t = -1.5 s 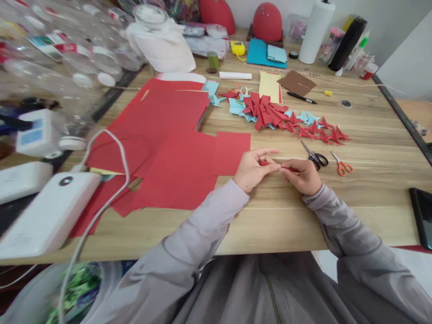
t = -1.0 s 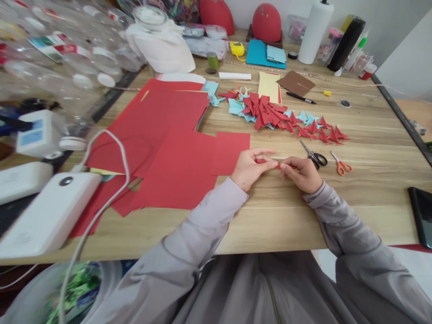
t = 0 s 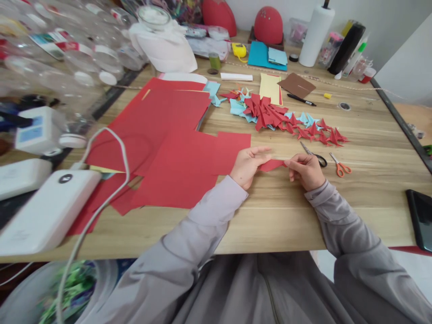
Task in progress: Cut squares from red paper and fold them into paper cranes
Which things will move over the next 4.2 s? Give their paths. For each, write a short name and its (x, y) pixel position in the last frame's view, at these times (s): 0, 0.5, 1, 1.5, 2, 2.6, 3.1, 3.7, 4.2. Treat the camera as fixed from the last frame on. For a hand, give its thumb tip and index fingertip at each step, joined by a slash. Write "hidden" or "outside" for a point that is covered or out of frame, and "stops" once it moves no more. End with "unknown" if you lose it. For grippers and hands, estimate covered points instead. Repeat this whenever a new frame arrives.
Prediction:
folded red origami paper: (271, 165) (273, 161) (284, 161) (281, 159) (277, 160) (275, 166) (281, 180) (282, 180) (283, 177)
left hand: (275, 157)/(272, 149) (269, 148)/(269, 142) (279, 162)/(278, 151) (287, 160)/(292, 153) (272, 161)/(271, 168) (276, 168)/(268, 170) (277, 187)/(271, 187) (278, 178)/(278, 184) (276, 174)/(277, 181)
right hand: (282, 163)/(288, 168) (287, 158)/(292, 164) (283, 164)/(283, 162) (276, 161)/(273, 161) (277, 162)/(277, 164) (277, 171)/(277, 174) (278, 183)/(284, 188) (281, 185)/(285, 185) (282, 180)/(286, 183)

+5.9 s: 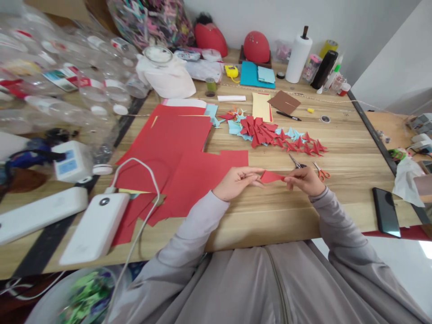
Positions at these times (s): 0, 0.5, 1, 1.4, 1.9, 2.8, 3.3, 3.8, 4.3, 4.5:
folded red origami paper: (271, 177) (271, 168) (270, 171) stops
left hand: (262, 176)/(267, 171) (265, 171)/(265, 169) (266, 172)/(266, 170) (272, 179)/(271, 172) stops
right hand: (283, 179)/(286, 187) (298, 163)/(289, 155) (270, 171)/(266, 168) (272, 171)/(267, 169) (271, 173)/(267, 169) (270, 175)/(266, 171) (271, 173)/(267, 170) (270, 176)/(266, 173) stops

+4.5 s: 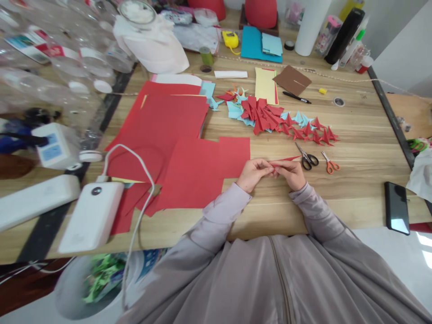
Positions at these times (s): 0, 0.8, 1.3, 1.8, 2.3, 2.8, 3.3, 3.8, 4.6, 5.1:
left hand: (277, 169)/(272, 170) (276, 168)/(271, 168) (275, 167)/(270, 168) (271, 165)/(267, 159) (275, 167)/(268, 160) (276, 168)/(269, 160) stops

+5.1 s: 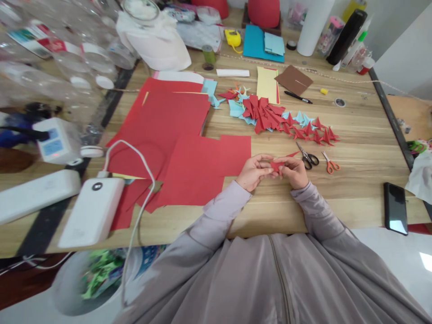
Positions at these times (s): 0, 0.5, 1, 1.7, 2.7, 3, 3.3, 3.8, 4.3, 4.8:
folded red origami paper: (277, 166) (279, 165) (278, 155) (274, 161) (276, 169) (274, 165) stops
left hand: (276, 171)/(272, 160) (271, 173)/(274, 164) (271, 163)/(269, 156) (274, 163)/(270, 151) (274, 163)/(277, 163) (274, 163)/(273, 158) stops

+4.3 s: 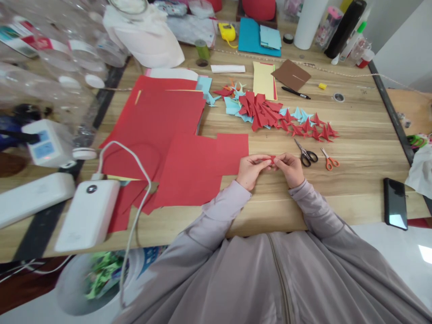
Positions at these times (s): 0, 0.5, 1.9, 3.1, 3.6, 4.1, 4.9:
right hand: (273, 159)/(274, 162) (272, 159)/(276, 164) (277, 157)/(279, 159) (274, 163)/(276, 157) (274, 163)/(277, 155) (272, 165)/(274, 150) (272, 162)/(273, 150)

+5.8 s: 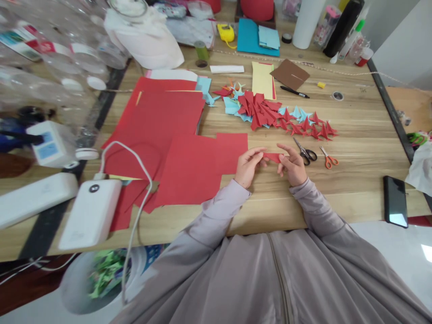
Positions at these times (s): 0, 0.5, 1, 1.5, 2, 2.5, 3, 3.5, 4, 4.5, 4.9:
folded red origami paper: (272, 157) (279, 155) (279, 153) (280, 152) (282, 153) (282, 161) (278, 168) (277, 167) (277, 169) (272, 178) (272, 178)
left hand: (263, 153)/(266, 149) (271, 158)/(269, 155) (270, 157)/(267, 155) (269, 156)/(267, 156) (273, 162)/(273, 162) (268, 157)/(269, 161) (272, 162)/(267, 164) (266, 163)/(266, 159) (270, 163)/(270, 155) (273, 166)/(274, 167) (272, 166)/(273, 167)
right hand: (279, 155)/(276, 145) (293, 147)/(289, 142) (271, 159)/(269, 160) (270, 158)/(271, 159) (272, 161)/(274, 156) (283, 170)/(282, 167) (282, 177)/(276, 172) (282, 175)/(275, 170) (282, 176)/(274, 171) (279, 182)/(272, 181) (278, 182)/(272, 180)

